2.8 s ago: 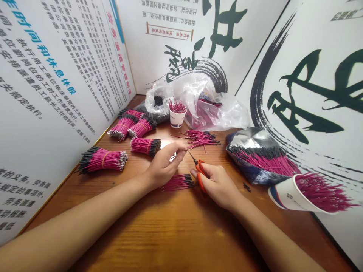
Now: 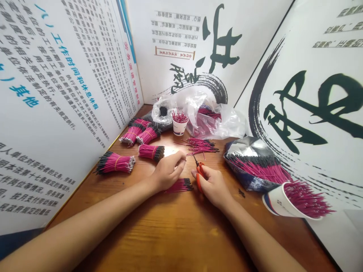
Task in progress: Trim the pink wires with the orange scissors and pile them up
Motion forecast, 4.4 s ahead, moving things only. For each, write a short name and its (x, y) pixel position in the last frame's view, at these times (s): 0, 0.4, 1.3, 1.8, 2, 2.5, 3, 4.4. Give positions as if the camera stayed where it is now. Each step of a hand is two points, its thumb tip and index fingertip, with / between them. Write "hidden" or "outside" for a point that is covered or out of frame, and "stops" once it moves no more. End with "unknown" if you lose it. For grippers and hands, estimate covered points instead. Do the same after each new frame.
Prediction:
orange-handled scissors: (199, 170) (199, 167) (195, 172) (192, 174) (192, 174) (191, 174) (195, 173) (211, 160)
single pink wire: (186, 156) (187, 154) (175, 157) (174, 156) (174, 157) (174, 157) (175, 158) (176, 164)
left hand: (184, 161)/(185, 164) (187, 158)/(189, 160) (176, 158)/(180, 159) (176, 158)/(179, 158) (176, 158)/(180, 158) (176, 158)/(180, 159) (177, 158)/(180, 160) (175, 165)/(179, 168)
right hand: (193, 171)/(200, 182) (195, 168)/(198, 175) (194, 175)/(193, 177) (192, 177)/(190, 180) (192, 178)/(190, 181) (190, 177)/(189, 182) (192, 175)/(189, 178) (209, 162)/(207, 160)

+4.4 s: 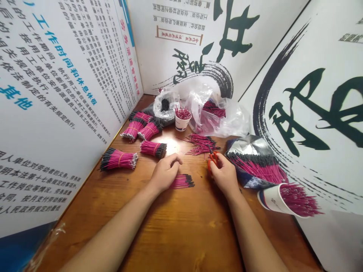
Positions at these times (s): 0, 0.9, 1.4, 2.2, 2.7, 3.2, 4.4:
orange-handled scissors: (212, 159) (212, 153) (195, 166) (196, 166) (196, 170) (198, 177) (190, 183)
single pink wire: (178, 162) (179, 161) (181, 164) (184, 165) (186, 165) (175, 162) (174, 164)
left hand: (177, 163)/(181, 166) (177, 164)/(181, 166) (184, 164)/(185, 166) (189, 166)/(190, 166) (185, 168)/(187, 171) (177, 163)/(179, 164) (176, 164)/(178, 166)
right hand: (210, 161)/(208, 158) (210, 155)/(207, 152) (195, 170)/(193, 172) (194, 169)/(193, 170) (188, 170)/(196, 178) (191, 181)/(196, 188) (184, 186)/(189, 195)

